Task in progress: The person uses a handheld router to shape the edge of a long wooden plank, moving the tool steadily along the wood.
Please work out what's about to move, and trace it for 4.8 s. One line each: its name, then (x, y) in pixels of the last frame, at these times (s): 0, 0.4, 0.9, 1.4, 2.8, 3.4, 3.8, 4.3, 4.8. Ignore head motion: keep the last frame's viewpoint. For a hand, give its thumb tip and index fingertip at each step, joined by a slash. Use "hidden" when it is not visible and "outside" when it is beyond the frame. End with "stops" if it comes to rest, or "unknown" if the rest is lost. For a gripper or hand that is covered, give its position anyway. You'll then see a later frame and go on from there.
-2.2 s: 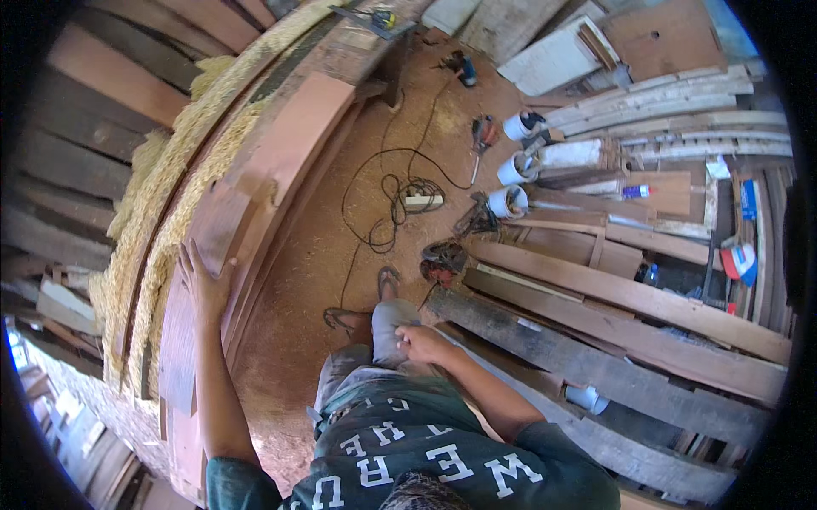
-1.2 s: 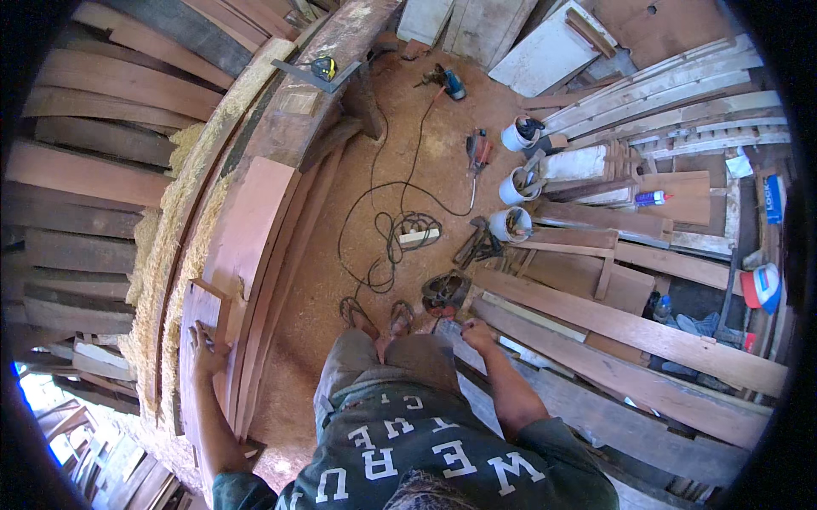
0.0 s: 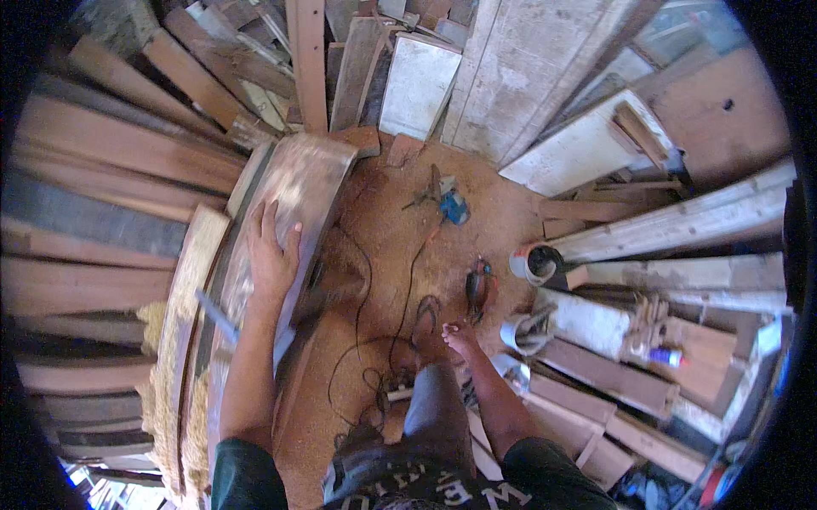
blue handheld router: (451, 204) (451, 204) (459, 215) (414, 276) outside (171, 500) outside outside outside
short reddish-brown wooden plank: outside outside outside outside outside outside outside (235, 500) (236, 505)
left hand: (297, 231)/(275, 207) (329, 205)/(301, 192) (328, 211)/(301, 196) (318, 238)/(291, 221) outside outside outside (212, 475)/(204, 470) (217, 478)/(213, 475)
right hand: (448, 323)/(446, 320) (476, 233)/(468, 234) (471, 212)/(464, 213) (425, 290)/(426, 285) outside outside outside outside outside

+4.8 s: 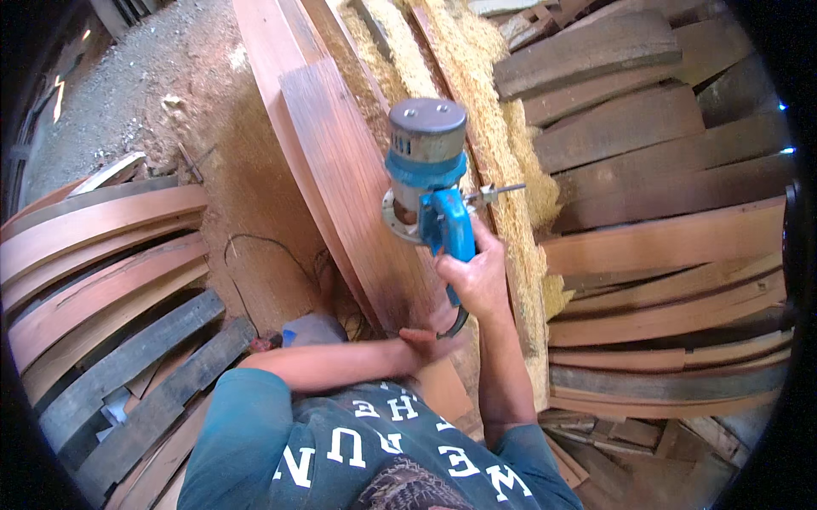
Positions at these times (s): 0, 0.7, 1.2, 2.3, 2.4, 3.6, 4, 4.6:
blue handheld router: (426, 166) (425, 235) (399, 165) (367, 83) (368, 80) (357, 61) (352, 55) (345, 22)
short reddish-brown wooden plank: (360, 198) (358, 175) (349, 183) (361, 201) (362, 202) (359, 195) (355, 194) (357, 185)
left hand: (444, 346)/(449, 338) (318, 128)/(296, 128) (313, 130)/(295, 134) (317, 135)/(297, 134) (317, 134)/(298, 135) (316, 133)/(298, 132) (315, 127)/(300, 125) (318, 128)/(298, 123)
right hand: (443, 259)/(444, 223) (433, 308)/(440, 297) (408, 238)/(415, 224) (372, 144)/(379, 134) (371, 140)/(377, 130) (363, 125)/(367, 113) (359, 118)/(366, 109) (351, 78)/(353, 69)

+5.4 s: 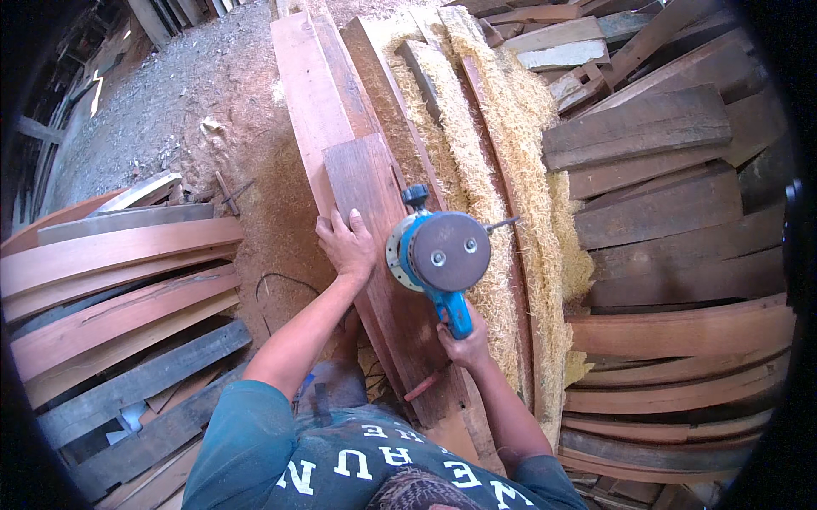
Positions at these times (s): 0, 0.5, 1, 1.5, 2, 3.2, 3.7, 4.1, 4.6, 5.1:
blue handheld router: (440, 255) (405, 147) (384, 93) (466, 343) (458, 322) (428, 222) (469, 385) (461, 335) (430, 224) (481, 413)
short reddish-brown wooden plank: (387, 261) (399, 270) (396, 275) (391, 259) (388, 259) (396, 280) (393, 265) (395, 268) (403, 287) (397, 287)
left hand: (355, 214)/(332, 209) (357, 214)/(334, 206) (356, 211)/(334, 201) (348, 202)/(333, 201) (348, 202)/(329, 199) (360, 244)/(337, 233) (369, 268)/(351, 260) (371, 272)/(351, 262) (373, 269)/(355, 257) (367, 263)/(349, 253)
right hand: (440, 326)/(445, 312) (408, 225)/(412, 205) (389, 161)/(393, 145) (463, 402)/(468, 389) (454, 383)/(460, 368) (437, 302)/(440, 280) (467, 435)/(470, 421) (458, 395)/(463, 379) (430, 301)/(438, 281) (476, 461)/(480, 439)

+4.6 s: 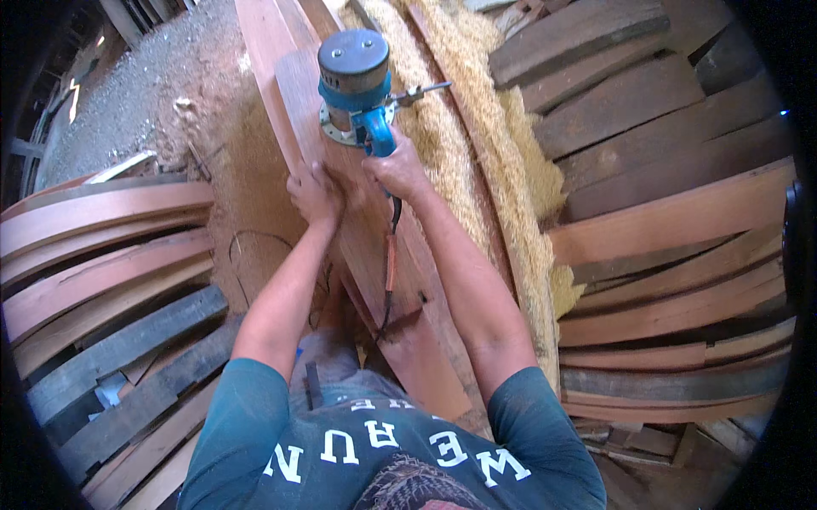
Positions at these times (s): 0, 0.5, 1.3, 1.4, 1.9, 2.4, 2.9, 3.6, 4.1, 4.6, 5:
blue handheld router: (355, 87) (455, 320) (417, 224) (396, 184) (390, 165) (437, 282) (414, 224) (342, 50) (336, 40) (386, 172) (331, 31)
short reddish-brown wooden plank: (351, 185) (347, 187) (343, 184) (345, 186) (343, 196) (343, 181) (331, 174) (336, 163) (340, 171) (326, 155) (334, 159)
left hand: (318, 166)/(302, 161) (312, 159)/(297, 157) (311, 161)/(294, 160) (311, 161)/(294, 160) (310, 158)/(296, 157) (361, 228)/(359, 197) (286, 111)/(275, 111) (295, 120)/(287, 114) stops
right hand: (367, 166)/(373, 147) (458, 384)/(459, 354) (425, 312)/(429, 292) (408, 274)/(412, 253) (402, 261)/(403, 232) (444, 357)/(441, 333) (417, 304)/(418, 283) (343, 120)/(347, 105) (341, 107)/(342, 89) (390, 246)/(392, 229) (332, 91)/(339, 80)

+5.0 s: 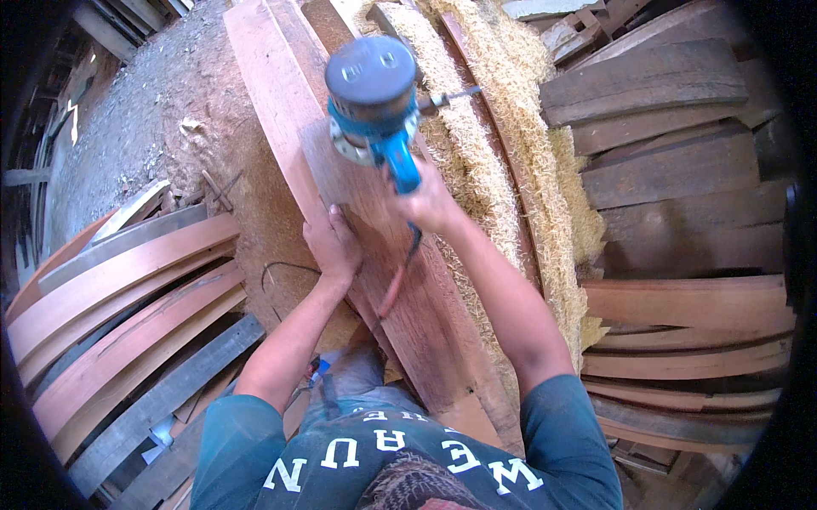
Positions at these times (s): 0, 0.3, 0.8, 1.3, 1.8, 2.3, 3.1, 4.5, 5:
blue handheld router: (373, 105) (358, 79) (477, 370) (462, 347) (420, 237) (374, 109) (499, 393) (408, 424) (397, 402)
short reddish-brown wooden plank: (386, 255) (391, 266) (389, 267) (381, 256) (380, 274) (380, 262) (379, 255) hidden (413, 303)
left hand: (336, 209)/(326, 196) (338, 207)/(332, 197) (321, 185)/(317, 182) (320, 185)/(314, 182) (327, 192)/(323, 192) (336, 201)/(329, 197) (323, 184)/(299, 173) (484, 432)/(503, 415) (483, 436)/(502, 416)
right hand: (385, 200)/(391, 179) (372, 171)/(376, 152) (479, 432)/(480, 415) (472, 419)/(475, 402) (440, 334)/(436, 306) (390, 203)/(388, 177) (454, 454)/(471, 438) (401, 429)/(405, 427) (382, 406)/(383, 401)

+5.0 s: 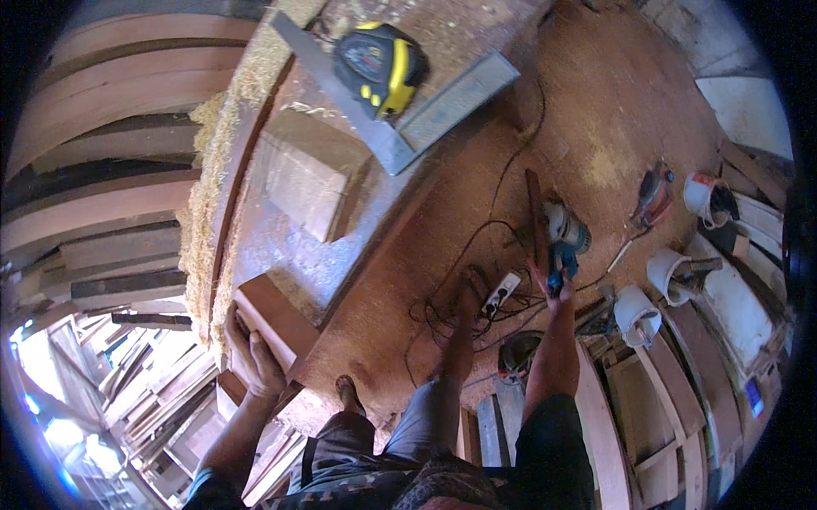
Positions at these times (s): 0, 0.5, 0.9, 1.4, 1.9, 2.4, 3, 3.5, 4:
short reddish-brown wooden plank: (232, 389) (232, 389) (234, 391) (265, 379) (263, 377) (266, 362) (228, 349) (65, 330) (115, 272)
left hand: (252, 327)/(233, 296) (277, 316)/(251, 287) (216, 380)/(202, 374) (234, 395)/(239, 395) (227, 388)/(243, 393) (223, 368)/(236, 375) (213, 349)/(233, 350) (169, 282)/(183, 272) (236, 376)/(239, 370)
right hand: (568, 267)/(562, 265) (535, 284)/(548, 279) (364, 340)/(362, 325) (253, 358)/(256, 332) (252, 349)/(264, 331) (266, 306)/(311, 310) (156, 301)/(190, 290) unknown

